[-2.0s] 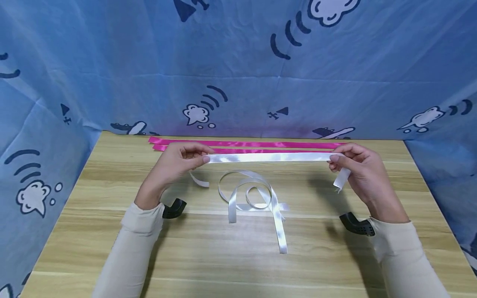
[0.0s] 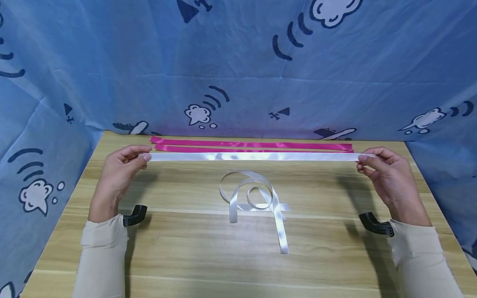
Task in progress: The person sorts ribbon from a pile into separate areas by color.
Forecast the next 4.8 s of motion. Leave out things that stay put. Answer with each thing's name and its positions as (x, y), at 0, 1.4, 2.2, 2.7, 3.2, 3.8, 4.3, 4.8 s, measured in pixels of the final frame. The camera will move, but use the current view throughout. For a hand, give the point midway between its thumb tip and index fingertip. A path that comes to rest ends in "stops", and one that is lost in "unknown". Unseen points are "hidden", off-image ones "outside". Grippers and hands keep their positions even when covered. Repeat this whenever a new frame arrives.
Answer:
left hand: (161, 152) (169, 151) (174, 152) (176, 151) (174, 152) (159, 150) (164, 147) (180, 152)
right hand: (368, 154) (346, 155) (341, 161) (341, 160) (345, 160) (358, 159) (355, 154) (325, 151)

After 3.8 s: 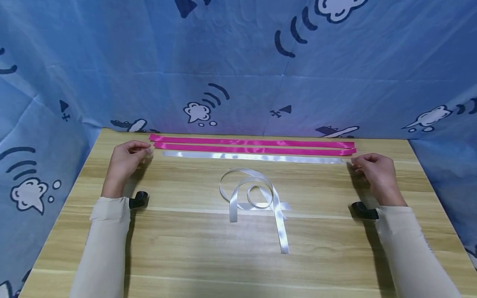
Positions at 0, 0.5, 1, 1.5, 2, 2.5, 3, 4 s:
left hand: (158, 148) (163, 146) (179, 151) (209, 162) (230, 171) (237, 173) (236, 180) (235, 180)
right hand: (360, 158) (358, 153) (327, 150) (295, 156) (271, 161) (256, 169) (260, 174) (273, 167)

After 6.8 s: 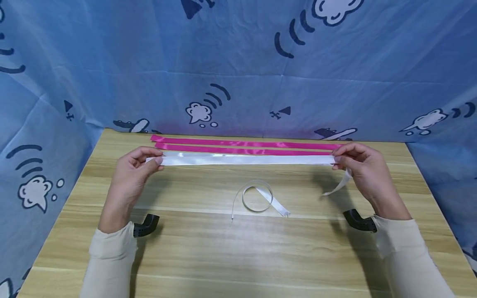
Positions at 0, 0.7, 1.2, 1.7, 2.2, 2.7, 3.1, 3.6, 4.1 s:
white satin ribbon: (259, 160) (250, 160) (248, 161) (248, 162) (249, 164) stops
left hand: (172, 156) (152, 155) (147, 155) (145, 156) (152, 158) (159, 157) (164, 156) (168, 156) (168, 155)
right hand: (341, 155) (356, 155) (361, 156) (363, 157) (359, 159) (352, 162) (348, 163) (347, 165) (345, 166)

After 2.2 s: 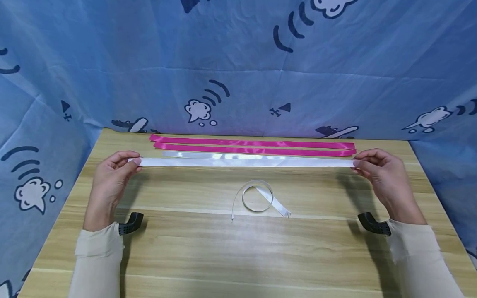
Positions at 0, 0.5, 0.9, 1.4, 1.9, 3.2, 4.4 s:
left hand: (150, 157) (157, 157) (163, 155) (166, 156) (167, 155) (153, 155) (211, 163)
right hand: (361, 157) (354, 160) (350, 161) (349, 163) (347, 165) (361, 164) (314, 162)

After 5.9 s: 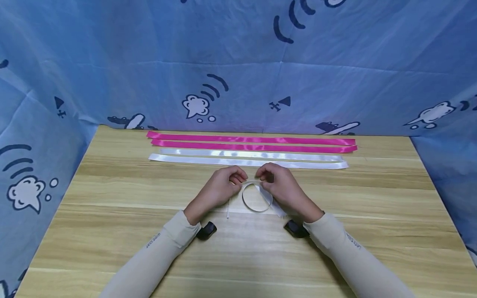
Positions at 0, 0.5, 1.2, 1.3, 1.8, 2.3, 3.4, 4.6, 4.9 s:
white satin ribbon: (256, 210) (255, 210) (283, 183) (285, 181) (274, 167) (260, 163) (246, 163) (244, 168) (245, 171)
left hand: (251, 182) (249, 182) (240, 175) (237, 173) (220, 166) (197, 160) (170, 155) (164, 159) (168, 161)
right hand: (267, 180) (269, 182) (277, 174) (279, 172) (293, 163) (308, 160) (334, 161) (338, 168) (336, 170)

